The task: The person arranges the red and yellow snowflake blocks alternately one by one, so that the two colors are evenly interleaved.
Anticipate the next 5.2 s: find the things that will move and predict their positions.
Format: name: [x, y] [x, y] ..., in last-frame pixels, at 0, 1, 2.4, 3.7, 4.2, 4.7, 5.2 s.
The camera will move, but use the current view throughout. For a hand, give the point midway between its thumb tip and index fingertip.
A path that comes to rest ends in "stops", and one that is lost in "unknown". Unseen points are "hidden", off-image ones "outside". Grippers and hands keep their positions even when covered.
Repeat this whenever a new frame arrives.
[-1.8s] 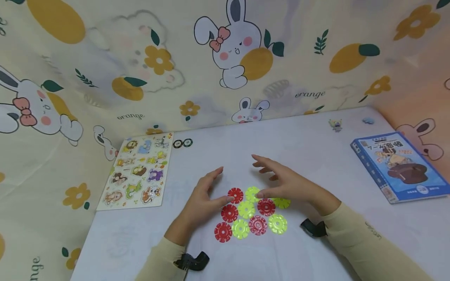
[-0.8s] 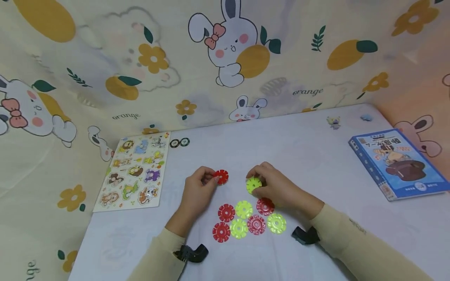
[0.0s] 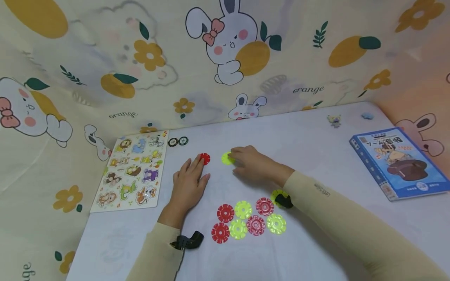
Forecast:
yellow snowflake block: [228, 158] [217, 157] stops
red snowflake block: [264, 206] [264, 206] [264, 206] [264, 206] [265, 195] [248, 162] [238, 154]
right hand: [236, 163] [221, 168] [229, 155] [271, 204] [272, 192] [256, 159] [244, 167]

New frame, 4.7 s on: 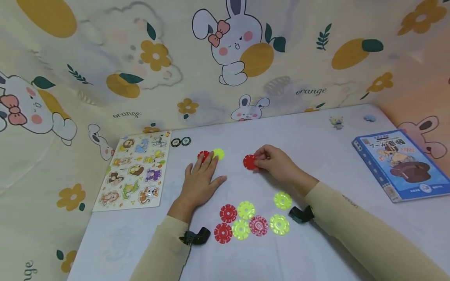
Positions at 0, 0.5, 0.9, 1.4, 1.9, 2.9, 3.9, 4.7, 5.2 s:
red snowflake block: [250, 162] [241, 154] [232, 153] stops
yellow snowflake block: [283, 201] [283, 201] [275, 192] [272, 189] [272, 189] [272, 189] [253, 153] [244, 149] [244, 149]
right hand: [259, 159] [247, 168] [236, 166] [234, 164] [235, 158] [278, 190] [260, 150] [247, 159] [245, 161]

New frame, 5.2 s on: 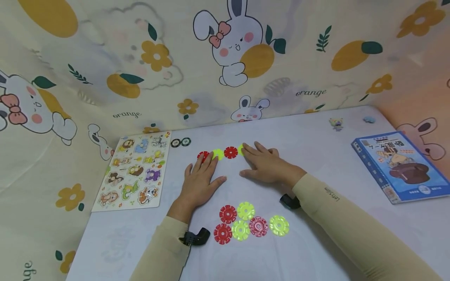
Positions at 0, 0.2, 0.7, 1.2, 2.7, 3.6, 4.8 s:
red snowflake block: [259, 226] [259, 226] [259, 226] [259, 228] [261, 148] stops
yellow snowflake block: [279, 226] [279, 226] [279, 226] [279, 226] [279, 226] [279, 226] [284, 200]
right hand: [245, 161] [245, 156] [255, 183] [261, 229] [265, 159] [266, 150] [282, 197]

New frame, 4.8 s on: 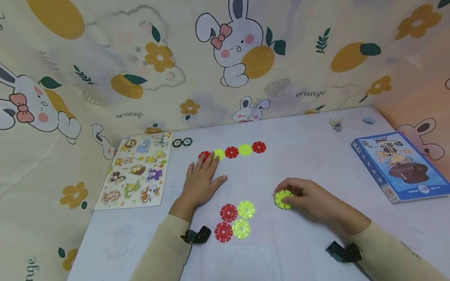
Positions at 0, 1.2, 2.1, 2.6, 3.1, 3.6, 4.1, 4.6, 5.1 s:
yellow snowflake block: [284, 199] [275, 145] stops
red snowflake block: [229, 212] [229, 212] [229, 212] [229, 212] [229, 212] [227, 214] [237, 191] [291, 144] [286, 142]
right hand: [282, 196] [273, 155] [271, 156] [270, 153] [250, 167] [232, 211] [245, 185] [298, 144] [289, 152]

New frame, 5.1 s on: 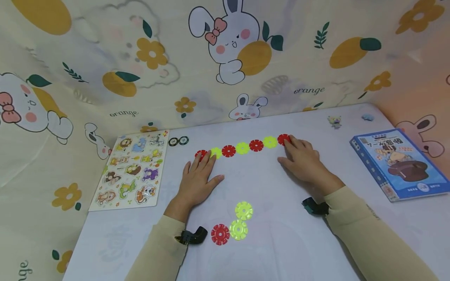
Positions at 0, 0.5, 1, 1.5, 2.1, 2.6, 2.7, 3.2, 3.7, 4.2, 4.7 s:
yellow snowflake block: [243, 211] [243, 211] [243, 211] [244, 210] [284, 152] [300, 137] stops
right hand: [286, 151] [282, 146] [252, 172] [249, 207] [290, 146] [305, 139] [301, 143] [297, 145] [296, 142] [262, 156] [226, 232]

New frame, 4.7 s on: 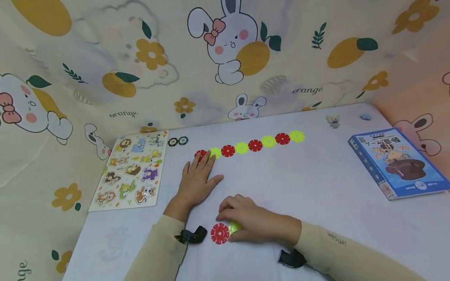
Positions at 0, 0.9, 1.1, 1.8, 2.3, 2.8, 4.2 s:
red snowflake block: [220, 233] [297, 141] [314, 136] [311, 134] stops
yellow snowflake block: [236, 229] [236, 229] [236, 229] [236, 229] [236, 229] [236, 229] [245, 228]
right hand: [226, 231] [306, 136] [325, 132] [313, 140] [310, 140] [310, 140] [247, 226]

